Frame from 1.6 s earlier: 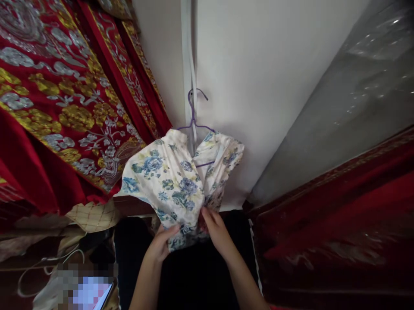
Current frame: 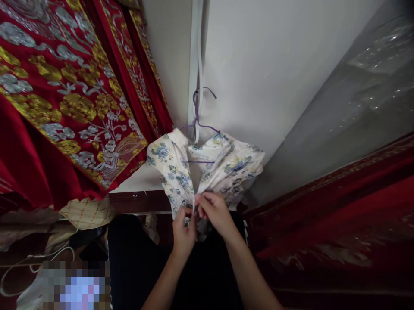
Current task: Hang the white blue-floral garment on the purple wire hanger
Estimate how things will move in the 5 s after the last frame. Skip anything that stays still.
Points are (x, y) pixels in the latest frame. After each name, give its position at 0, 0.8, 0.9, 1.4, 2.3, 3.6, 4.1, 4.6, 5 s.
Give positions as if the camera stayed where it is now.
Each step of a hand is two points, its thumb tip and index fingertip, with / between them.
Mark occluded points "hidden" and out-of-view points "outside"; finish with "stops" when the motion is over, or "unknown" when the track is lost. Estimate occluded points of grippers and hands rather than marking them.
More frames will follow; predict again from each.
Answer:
white blue-floral garment: (197, 177) (197, 183) (196, 182) (189, 192) (187, 225) (200, 194) (212, 178) (194, 184) (213, 168)
purple wire hanger: (197, 130) (197, 130) (197, 130) (197, 130) (197, 130) (208, 134) (198, 125) (196, 129) (167, 121)
left hand: (195, 214)/(196, 218) (196, 153)/(198, 148) (192, 141)/(192, 140) (148, 195)/(149, 194) (178, 196)/(188, 192) (176, 152)/(179, 143) (160, 136)/(166, 138) (143, 145)/(155, 154) (167, 134)/(163, 143)
right hand: (197, 193)/(197, 205) (204, 147)/(202, 157) (201, 159)/(203, 168) (199, 207)/(201, 218) unknown

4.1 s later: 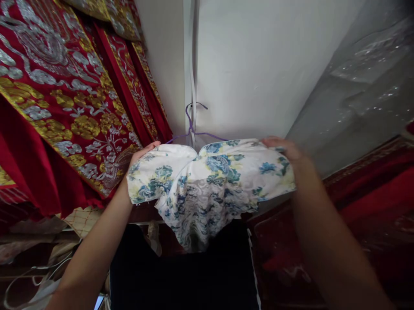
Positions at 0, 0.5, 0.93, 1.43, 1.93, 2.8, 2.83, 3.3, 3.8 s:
white blue-floral garment: (207, 185) (191, 191) (206, 175) (134, 247) (183, 189) (175, 191) (176, 192) (191, 185) (200, 182)
purple wire hanger: (193, 135) (190, 139) (163, 134) (138, 172) (209, 133) (194, 143) stops
left hand: (158, 146)/(163, 148) (142, 156)/(154, 163) (164, 145)/(160, 153) (153, 139)/(181, 169) (143, 152)/(159, 155) (161, 213)/(164, 209) (160, 213)/(163, 209) (187, 231)/(185, 222) (199, 231)/(199, 236)
right hand: (254, 142)/(247, 154) (248, 153)/(231, 158) (268, 121)/(232, 131) (186, 200)/(188, 157) (221, 169)/(229, 139) (188, 212)/(188, 221) (188, 212)/(188, 222) (191, 223)/(194, 235) (205, 200)/(203, 209)

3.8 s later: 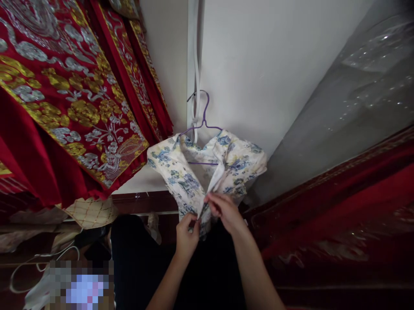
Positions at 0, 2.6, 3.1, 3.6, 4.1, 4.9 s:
white blue-floral garment: (202, 175) (187, 171) (200, 198) (190, 233) (197, 199) (199, 199)
left hand: (200, 222)/(200, 226) (135, 151)/(136, 152) (168, 190)/(169, 192) (196, 204)/(201, 202) (190, 216)/(190, 221) (163, 204)/(164, 206)
right hand: (208, 192)/(205, 201) (203, 191)/(201, 199) (200, 219)/(201, 228) (196, 189)/(180, 206) (200, 166)/(198, 161) (229, 165)/(225, 164)

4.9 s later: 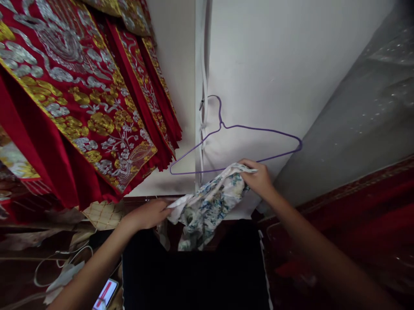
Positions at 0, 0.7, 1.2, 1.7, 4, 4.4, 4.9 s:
white blue-floral garment: (208, 207) (202, 199) (219, 192) (208, 192) (195, 191) (193, 192) (204, 180)
purple wire hanger: (226, 140) (221, 143) (204, 134) (205, 135) (202, 138) stops
left hand: (172, 209)/(172, 212) (183, 153)/(193, 144) (170, 137)/(167, 136) (177, 141)/(178, 143) (181, 210)/(182, 207) (178, 220)/(169, 213) (198, 223)/(199, 218)
right hand: (239, 172)/(235, 170) (233, 180)/(223, 167) unknown

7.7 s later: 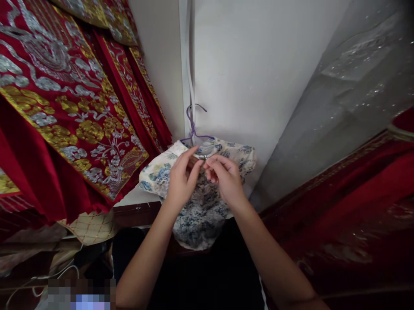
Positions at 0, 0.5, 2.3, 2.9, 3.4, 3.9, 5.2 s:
white blue-floral garment: (197, 191) (180, 188) (187, 211) (194, 198) (197, 182) (194, 192) (180, 187)
purple wire hanger: (194, 138) (194, 138) (194, 138) (206, 147) (191, 136) (193, 139) (210, 130)
left hand: (201, 166)/(200, 155) (118, 176)/(122, 179) (166, 228)/(161, 233) (170, 166)/(173, 158) unknown
right hand: (209, 160)/(206, 168) (201, 201)/(204, 209) (206, 167)/(198, 160) (224, 172)/(221, 170) (244, 147)/(242, 156) (256, 147)/(238, 155) (223, 167)/(233, 143)

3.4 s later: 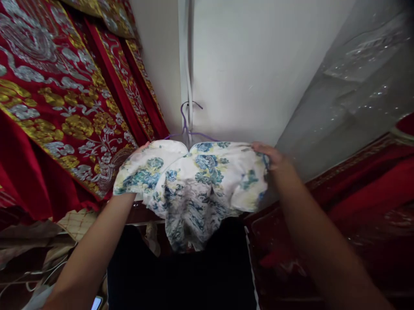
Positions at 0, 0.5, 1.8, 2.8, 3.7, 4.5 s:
white blue-floral garment: (193, 183) (189, 193) (174, 187) (175, 191) (188, 186) (177, 185)
purple wire hanger: (187, 135) (188, 138) (206, 129) (190, 142) stops
right hand: (241, 147)/(239, 157) (253, 148)/(236, 156) (219, 168)/(230, 143) (189, 219)/(189, 231) (199, 150)/(196, 162) (192, 197)/(190, 206)

